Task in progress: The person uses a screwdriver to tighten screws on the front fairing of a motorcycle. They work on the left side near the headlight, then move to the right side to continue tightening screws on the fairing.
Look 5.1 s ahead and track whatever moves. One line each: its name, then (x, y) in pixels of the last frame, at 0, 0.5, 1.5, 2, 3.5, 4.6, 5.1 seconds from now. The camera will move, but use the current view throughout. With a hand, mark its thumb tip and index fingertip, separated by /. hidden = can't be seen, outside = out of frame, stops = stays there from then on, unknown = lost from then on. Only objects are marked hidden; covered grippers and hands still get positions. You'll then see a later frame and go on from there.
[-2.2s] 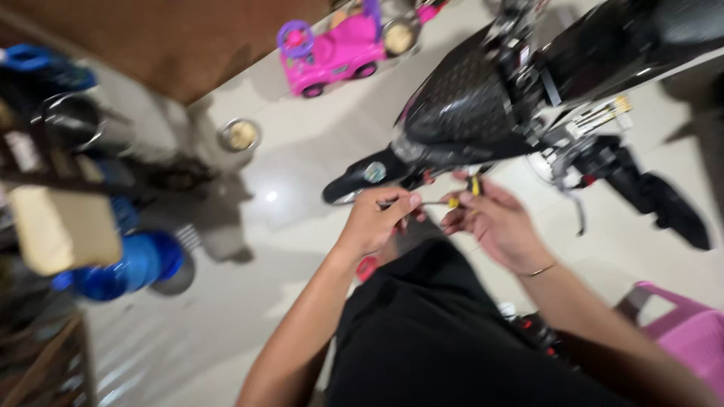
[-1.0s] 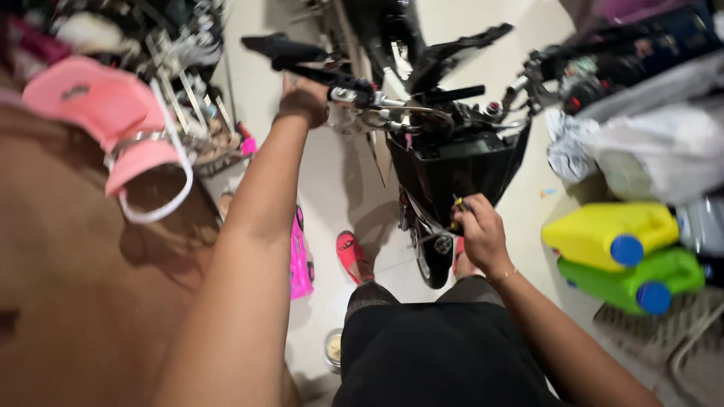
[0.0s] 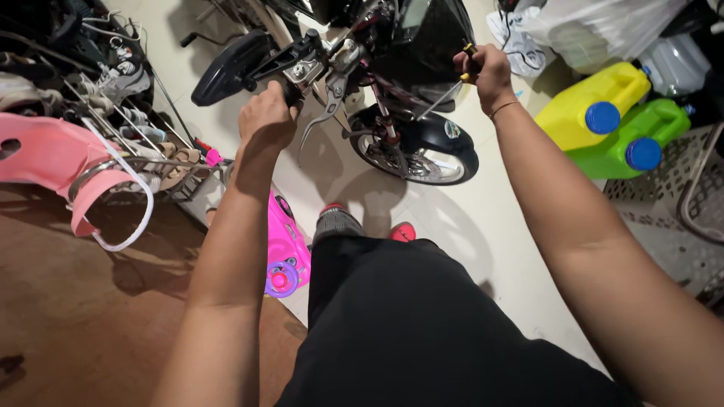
yellow and black T-handle screwdriver: (464, 78) (433, 114) (390, 116) (397, 107) (398, 97) (405, 96) (405, 71)
black motorcycle's handlebar and front fairing assembly: (390, 34) (406, 20) outside stops
left hand: (298, 106)/(278, 97) (282, 109)/(279, 77) (310, 94)/(310, 98) outside (398, 49)/(436, 59) (399, 44)/(434, 59) (391, 49)/(433, 53)
right hand: (480, 54)/(464, 67) (453, 97)/(444, 101) (395, 120)/(385, 118) (406, 104)/(397, 105) (408, 90)/(397, 92) (402, 99)/(406, 98) (401, 73)/(416, 62)

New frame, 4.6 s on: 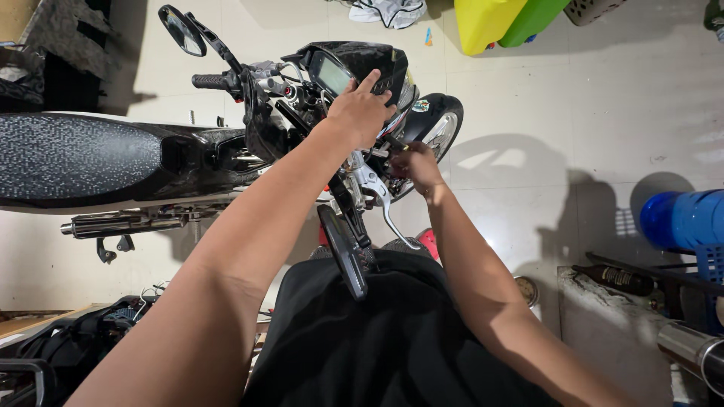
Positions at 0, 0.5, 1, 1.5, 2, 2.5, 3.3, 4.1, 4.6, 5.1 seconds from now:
yellow and black T-handle screwdriver: (395, 147) (391, 143) (404, 157) (410, 161) (417, 167) (420, 149) (425, 157) (422, 161) (415, 165) (423, 161)
left hand: (363, 130)/(394, 109) (363, 138)/(390, 107) (365, 138)/(391, 110) (378, 127)/(385, 113) (389, 112)/(395, 101) (385, 127)/(403, 131) (391, 140)/(395, 140) (393, 136)/(395, 134) stops
right hand: (396, 153)/(396, 147) (390, 147)/(393, 130) (410, 154)/(410, 147) (415, 163)/(405, 171) (414, 156)/(407, 165) (428, 135)/(422, 146) (425, 165)/(424, 154) (430, 163)/(425, 158) (422, 176)/(414, 167) (439, 181)/(431, 156)

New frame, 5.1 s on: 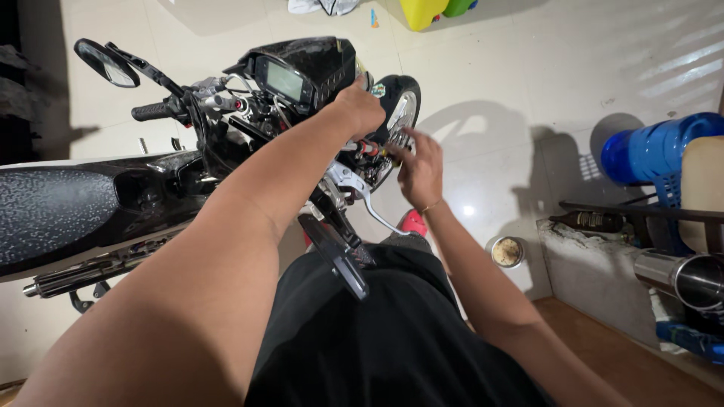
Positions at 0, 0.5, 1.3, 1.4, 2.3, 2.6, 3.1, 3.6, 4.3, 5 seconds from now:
right hand: (408, 168)/(396, 145) (404, 173)/(384, 149) (396, 169)/(383, 149) (399, 171)/(377, 150) (398, 160)/(391, 142) (407, 160)/(399, 141) (414, 151)/(405, 149) (399, 161)/(388, 151) (394, 165)/(387, 141) (404, 161)/(407, 131)

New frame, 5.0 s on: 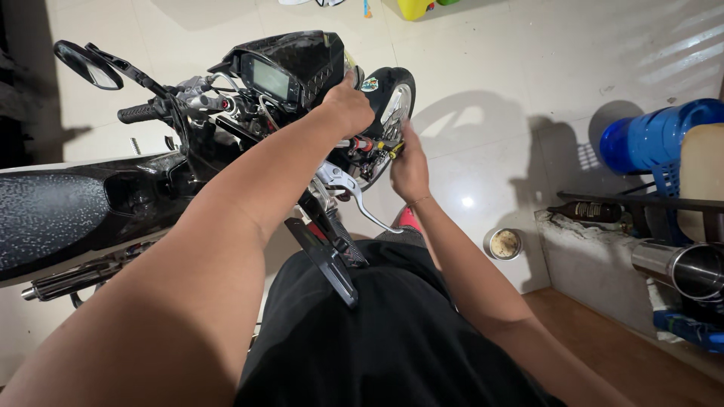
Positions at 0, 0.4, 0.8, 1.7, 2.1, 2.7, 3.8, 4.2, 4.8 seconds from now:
yellow and black T-handle screwdriver: (385, 146) (379, 146) (381, 157) (389, 146) (389, 142) (382, 157) (373, 150) (374, 157) (382, 146)
left hand: (345, 123)/(348, 125) (351, 123)/(351, 125) (348, 123)/(349, 126) (350, 120)/(350, 124) (351, 119)/(350, 124) (351, 122)/(349, 128) (343, 108)/(365, 107) (349, 115)/(364, 115) (350, 125)/(348, 130)
right hand: (399, 158)/(402, 126) (399, 163)/(377, 139) (378, 168)/(376, 164) (402, 155)/(389, 144) (403, 148)/(407, 126) (392, 171)/(414, 151) (383, 153)/(375, 162) (382, 157)/(373, 166) (377, 158)/(393, 134)

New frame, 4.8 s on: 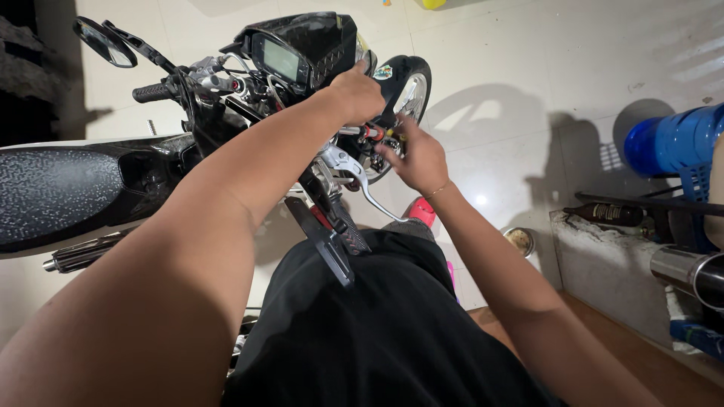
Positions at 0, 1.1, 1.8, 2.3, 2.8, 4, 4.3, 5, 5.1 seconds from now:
right hand: (383, 144)/(401, 121) (415, 141)/(408, 121) (404, 149)/(403, 129) (422, 132)/(425, 111) (405, 160)/(377, 144) (396, 144)/(417, 105) (401, 143)/(390, 113) (398, 155)/(412, 108) (397, 149)/(404, 128)

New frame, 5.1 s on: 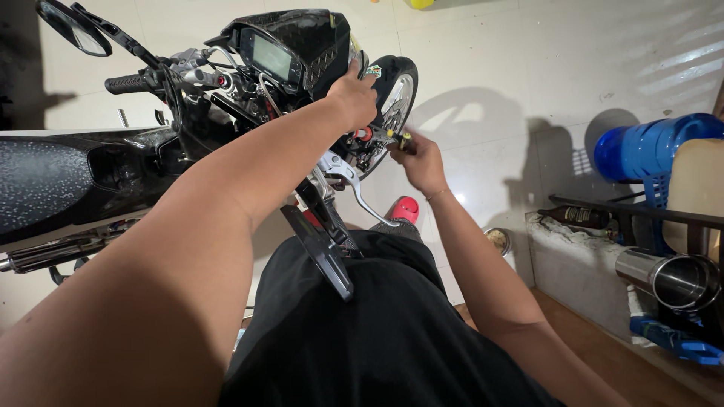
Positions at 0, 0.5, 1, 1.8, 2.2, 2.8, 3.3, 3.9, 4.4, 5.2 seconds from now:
yellow and black T-handle screwdriver: (393, 135) (388, 134) (390, 143) (388, 143) (389, 143) (396, 138) (396, 144) (444, 99) (119, 178) (2, 172)
black motorcycle's handlebar and front fairing assembly: (269, 64) (269, 64) (269, 64) (269, 64) (269, 64) (269, 64) (269, 64) (269, 64) (206, 94) outside
left hand: (351, 120)/(355, 115) (354, 121)/(356, 115) (351, 120)/(353, 115) (350, 120)/(353, 115) (351, 119)/(354, 114) (349, 120)/(353, 116) (349, 120)/(353, 115) (357, 89)/(354, 73) (94, 214)/(78, 205) (146, 170)/(134, 168)
right hand: (389, 152)/(396, 130) (393, 141)/(401, 117) (395, 154)/(387, 136) (397, 157)/(394, 140) (396, 158)/(389, 146) (401, 153)/(395, 141) (404, 152)/(396, 146) (476, 109)/(460, 103) (141, 171)/(142, 172) (22, 208)/(18, 173)

